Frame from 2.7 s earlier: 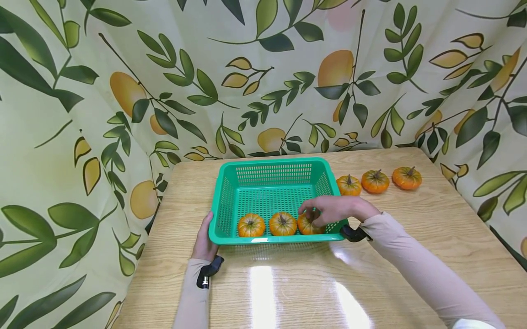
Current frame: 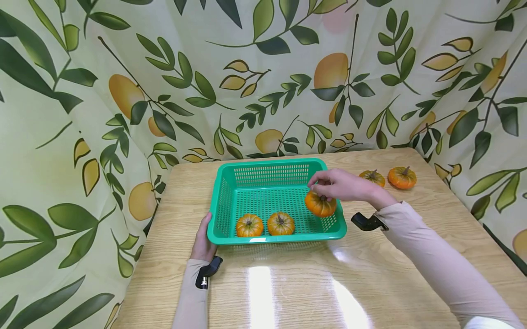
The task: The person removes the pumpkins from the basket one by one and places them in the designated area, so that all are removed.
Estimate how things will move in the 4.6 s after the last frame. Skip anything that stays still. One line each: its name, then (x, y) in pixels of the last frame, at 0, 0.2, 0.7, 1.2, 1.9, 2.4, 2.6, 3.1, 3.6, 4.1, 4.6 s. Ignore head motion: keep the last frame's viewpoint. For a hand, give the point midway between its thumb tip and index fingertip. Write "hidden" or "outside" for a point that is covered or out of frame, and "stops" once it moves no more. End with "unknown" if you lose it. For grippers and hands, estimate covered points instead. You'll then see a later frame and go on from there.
small orange pumpkin: (320, 203) (324, 201) (334, 198) (343, 198) (353, 199) (356, 198) (360, 198) (360, 203) (358, 212) stops
right hand: (314, 190) (318, 189) (327, 187) (336, 187) (347, 185) (351, 185) (353, 185) (356, 190) (353, 198) stops

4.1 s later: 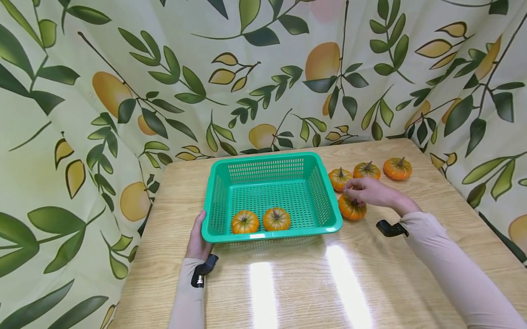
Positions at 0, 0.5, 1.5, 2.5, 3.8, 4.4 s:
right hand: (349, 193) (350, 194) (347, 182) (314, 181) (273, 205) (272, 215)

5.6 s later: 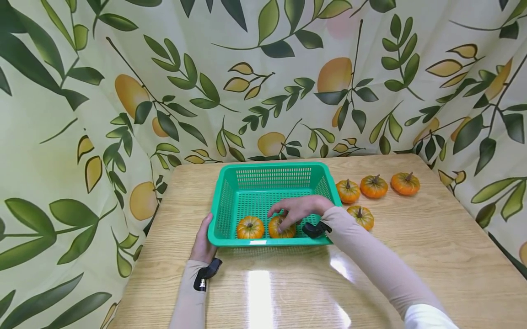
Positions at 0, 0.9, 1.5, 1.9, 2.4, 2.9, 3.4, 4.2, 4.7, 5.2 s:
small orange pumpkin: (282, 228) (282, 216) stops
right hand: (275, 226) (273, 215) stops

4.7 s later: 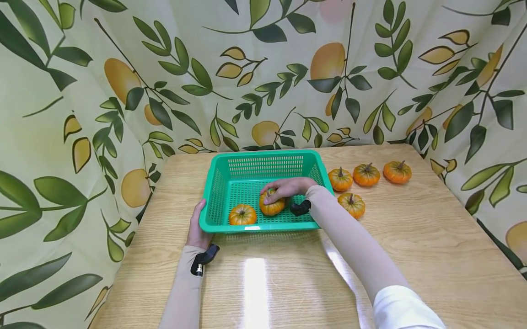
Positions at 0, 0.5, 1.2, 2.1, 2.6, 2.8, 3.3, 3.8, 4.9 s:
small orange pumpkin: (273, 202) (272, 202) (272, 202) (273, 203) (272, 203) (272, 202) (272, 202) (278, 199) (289, 187)
right hand: (264, 200) (264, 199) (264, 200) (263, 200) (263, 200) (264, 200) (264, 201) (268, 197) (281, 182)

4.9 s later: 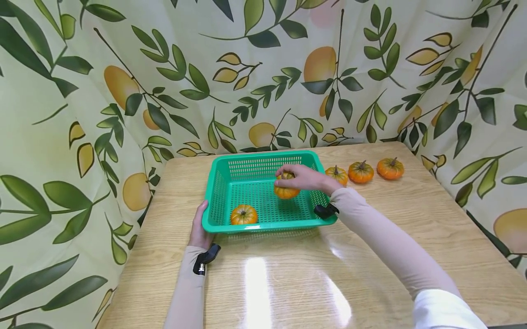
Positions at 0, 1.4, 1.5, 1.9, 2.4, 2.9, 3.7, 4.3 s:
small orange pumpkin: (287, 186) (313, 167) (316, 165) (332, 162) (349, 161) (364, 163) (376, 170) (380, 177)
right hand: (278, 181) (309, 156) (312, 154) (328, 151) (347, 149) (364, 150) (378, 158) (382, 165)

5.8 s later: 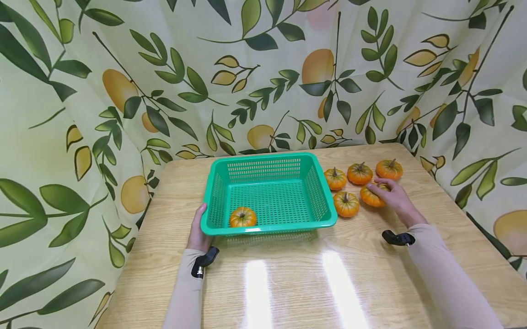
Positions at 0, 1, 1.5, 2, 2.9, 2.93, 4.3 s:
right hand: (378, 182) (377, 186) (380, 183) (392, 165) (356, 152) (355, 151) (294, 151)

